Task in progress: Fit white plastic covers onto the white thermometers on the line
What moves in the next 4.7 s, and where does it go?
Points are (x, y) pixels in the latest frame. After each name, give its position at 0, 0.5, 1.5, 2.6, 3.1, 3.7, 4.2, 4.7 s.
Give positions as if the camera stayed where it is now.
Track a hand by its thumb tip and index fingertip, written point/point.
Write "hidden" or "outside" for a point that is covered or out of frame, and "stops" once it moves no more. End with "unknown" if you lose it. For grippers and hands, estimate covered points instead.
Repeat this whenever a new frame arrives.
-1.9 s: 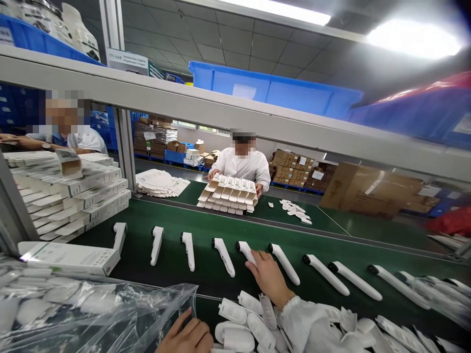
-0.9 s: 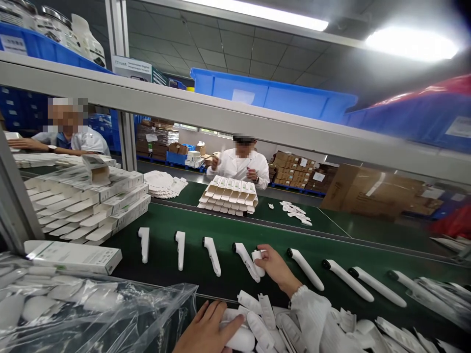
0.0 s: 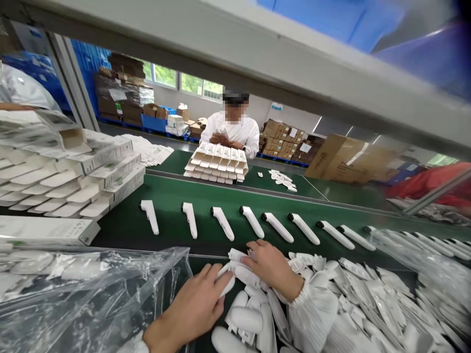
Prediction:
bunch of white plastic covers: (225, 280) (205, 250) (202, 249) (202, 251) (203, 254) (203, 251) (204, 251) (202, 254)
white plastic cover: (238, 256) (240, 225) hidden hidden hidden hidden hidden hidden
left hand: (216, 295)/(235, 274) (216, 258)/(216, 243) (209, 254)/(204, 242) (210, 253)/(205, 244) (214, 258)/(209, 247) (213, 254)/(209, 246) (213, 253)/(209, 244) (208, 250)/(208, 244)
right hand: (244, 249)/(246, 242) (243, 230)/(240, 222) (231, 249)/(240, 256) (254, 231)/(251, 219) (226, 266)/(214, 252) (250, 238)/(251, 229) (256, 238)/(258, 230) (270, 236)/(265, 222)

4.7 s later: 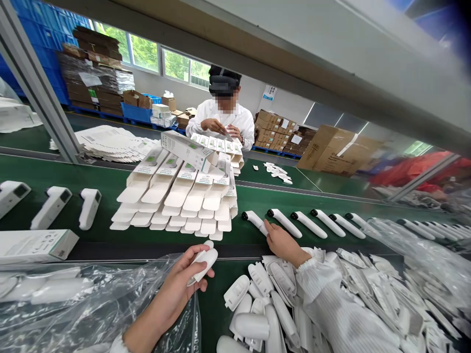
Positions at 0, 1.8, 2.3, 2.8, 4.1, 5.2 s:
bunch of white plastic covers: (202, 263) hidden hidden (164, 257) (169, 252) hidden
white plastic cover: hidden hidden hidden hidden (178, 244) (182, 230)

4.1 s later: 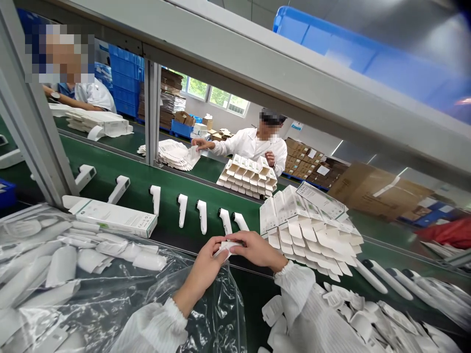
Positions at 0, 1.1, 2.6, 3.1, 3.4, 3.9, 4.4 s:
white plastic cover: (230, 245) (229, 234) hidden hidden hidden hidden hidden
white plastic cover: hidden hidden (267, 249) (251, 240) (254, 235) hidden hidden
bunch of white plastic covers: hidden hidden (283, 332) (271, 332) (247, 278) (243, 267) (242, 276)
left hand: (232, 249)/(229, 241) (228, 245)/(227, 232) outside (267, 335)/(285, 326) (253, 262)/(249, 262) (250, 248)/(241, 254) (246, 241)/(247, 252)
right hand: (231, 247)/(225, 240) (224, 233)/(225, 228) (268, 248)/(269, 246) (254, 243)/(253, 239) (255, 237)/(255, 232) (259, 233)/(260, 226) (255, 239)/(252, 233)

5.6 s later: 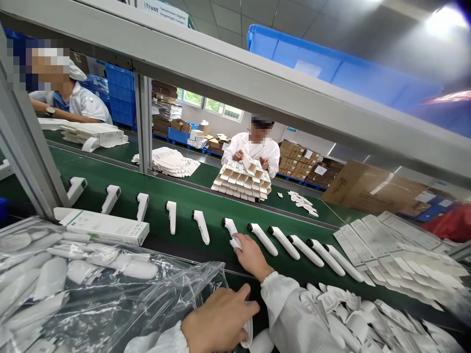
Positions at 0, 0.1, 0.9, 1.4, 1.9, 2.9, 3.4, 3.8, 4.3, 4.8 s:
white plastic cover: (235, 242) (238, 240) (251, 236) hidden hidden hidden hidden hidden hidden hidden
white plastic cover: hidden hidden (255, 297) (250, 277) (242, 239) hidden hidden hidden hidden hidden
white plastic cover: hidden hidden (263, 346) (263, 346) (266, 338) (265, 303) (246, 240) (250, 237) hidden hidden
white plastic cover: hidden hidden hidden hidden hidden hidden hidden hidden (263, 323) (247, 242)
left hand: (247, 338)/(254, 319) (246, 342)/(248, 327) (247, 295)/(245, 299) (237, 268)/(241, 271) outside (246, 287)/(250, 288) unknown
right hand: (238, 248)/(234, 236) (241, 247)/(235, 235) (253, 242)/(252, 232) (246, 269)/(241, 271) (245, 247)/(242, 232) (260, 290)/(249, 288) (248, 244)/(244, 234) (250, 240)/(250, 233) (259, 296)/(255, 315) (249, 245)/(247, 240)

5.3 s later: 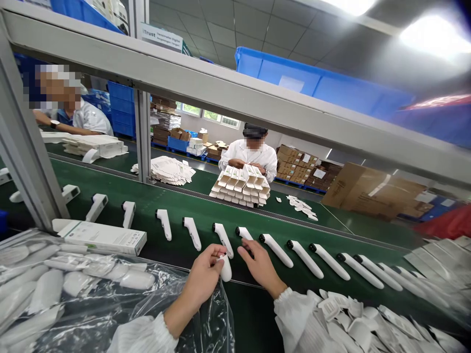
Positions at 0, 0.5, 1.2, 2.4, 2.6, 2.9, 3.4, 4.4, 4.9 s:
white plastic cover: (225, 268) (240, 245) hidden hidden hidden hidden hidden hidden hidden
white plastic cover: hidden hidden hidden (304, 280) (266, 259) (258, 251) (264, 245) hidden hidden
bunch of white plastic covers: hidden hidden hidden (289, 304) (238, 264) (237, 265) (236, 266) (242, 273) (245, 275)
left hand: (225, 257)/(227, 252) (236, 272)/(237, 267) (262, 323)/(262, 285) (304, 316)/(293, 295) (243, 252)/(246, 250) (246, 260)/(243, 249) (244, 261)/(244, 256) (247, 262)/(247, 258) (255, 266)/(249, 259)
right hand: (239, 249)/(238, 242) (241, 248)/(238, 240) (323, 289)/(315, 275) (307, 285)/(297, 272) (268, 264)/(261, 252) (262, 256)/(256, 241) (265, 250)/(264, 241) (269, 250)/(266, 245) (276, 256)/(271, 243)

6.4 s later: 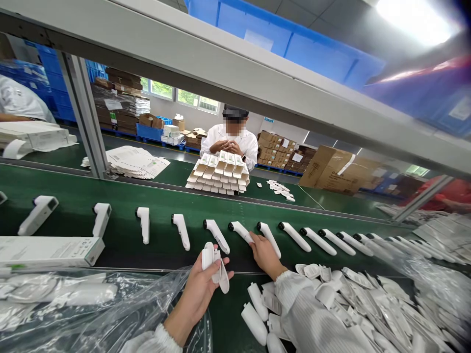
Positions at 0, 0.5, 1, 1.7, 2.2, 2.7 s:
white plastic cover: hidden hidden (233, 277) (254, 239) (260, 236) hidden
left hand: (222, 259)/(217, 247) (224, 263)/(220, 250) (225, 260)/(221, 253) (227, 257)/(224, 257) (229, 262)/(226, 262) (239, 280)/(236, 277)
right hand: (253, 242)/(248, 233) (258, 238)/(256, 232) (229, 260)/(221, 279) (255, 244)/(253, 236) (259, 241)/(264, 238) (235, 283)/(228, 281)

